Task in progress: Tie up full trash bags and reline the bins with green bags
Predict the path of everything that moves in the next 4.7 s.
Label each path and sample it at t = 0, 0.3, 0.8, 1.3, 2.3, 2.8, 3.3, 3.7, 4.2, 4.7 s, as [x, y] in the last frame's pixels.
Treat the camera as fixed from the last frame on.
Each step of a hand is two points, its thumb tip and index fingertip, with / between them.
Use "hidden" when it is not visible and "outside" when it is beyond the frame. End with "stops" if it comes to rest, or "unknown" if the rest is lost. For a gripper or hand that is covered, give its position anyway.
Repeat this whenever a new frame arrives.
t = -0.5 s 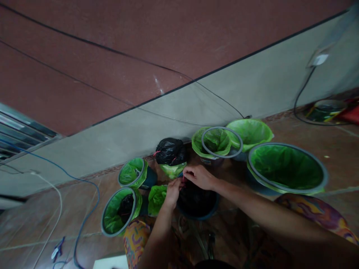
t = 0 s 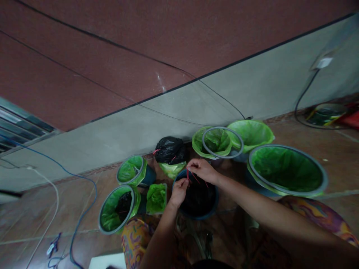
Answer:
left hand: [189, 179]/[192, 184] [198, 182]/[199, 182] [199, 184]/[200, 191] [195, 187]/[197, 186] [192, 182]/[195, 182] [190, 186]/[191, 189] [199, 187]/[200, 186] [196, 184]/[197, 185] [192, 187]/[194, 187] [192, 183]/[193, 184]
right hand: [189, 168]/[188, 170] [188, 178]/[183, 179] [192, 164]/[190, 162] [200, 193]/[202, 196] [197, 179]/[195, 181] [201, 180]/[200, 181] [192, 181]/[190, 181] [199, 186]/[197, 188] [202, 185]/[200, 186] [195, 184]/[193, 189]

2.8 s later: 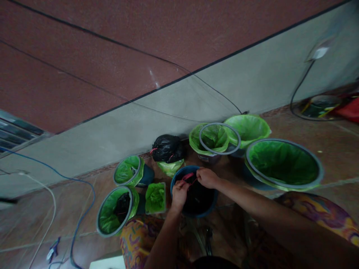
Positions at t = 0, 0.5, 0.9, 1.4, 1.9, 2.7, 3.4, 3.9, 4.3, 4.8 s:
black trash bag with red drawstring: [197, 197] [199, 198] [198, 198] [197, 198] [199, 197] [196, 197] [195, 199] [160, 166] [150, 160] [159, 172]
left hand: [188, 184]/[189, 187] [197, 185]/[198, 184] [194, 183]/[195, 184] [190, 186]/[192, 186] [189, 182]/[191, 182] [185, 197]/[181, 182] [187, 185]/[192, 184] [142, 154]/[139, 147] [137, 164]/[136, 161] [162, 177]/[157, 171]
right hand: [199, 178]/[198, 179] [190, 179]/[187, 180] [197, 184]/[195, 187] [200, 183]/[199, 184] [193, 182]/[192, 187] [201, 187]/[196, 176] [197, 185]/[191, 185] [150, 145]/[152, 144] [143, 153]/[144, 152] [166, 166]/[167, 159]

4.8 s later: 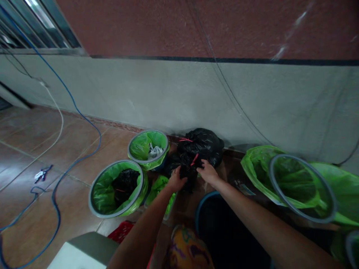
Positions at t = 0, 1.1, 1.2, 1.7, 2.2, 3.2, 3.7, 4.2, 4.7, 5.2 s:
black trash bag with red drawstring: [184, 170] [183, 169] [198, 157] stops
green plastic bag: [158, 191] [158, 191] [158, 191] [163, 195] [166, 196] [244, 216] [228, 253] [233, 268] [253, 265] [220, 239]
right hand: [199, 169]/[200, 160] [208, 159]/[211, 150] [209, 166]/[210, 160] [171, 207]/[168, 204] [167, 192]/[165, 192] unknown

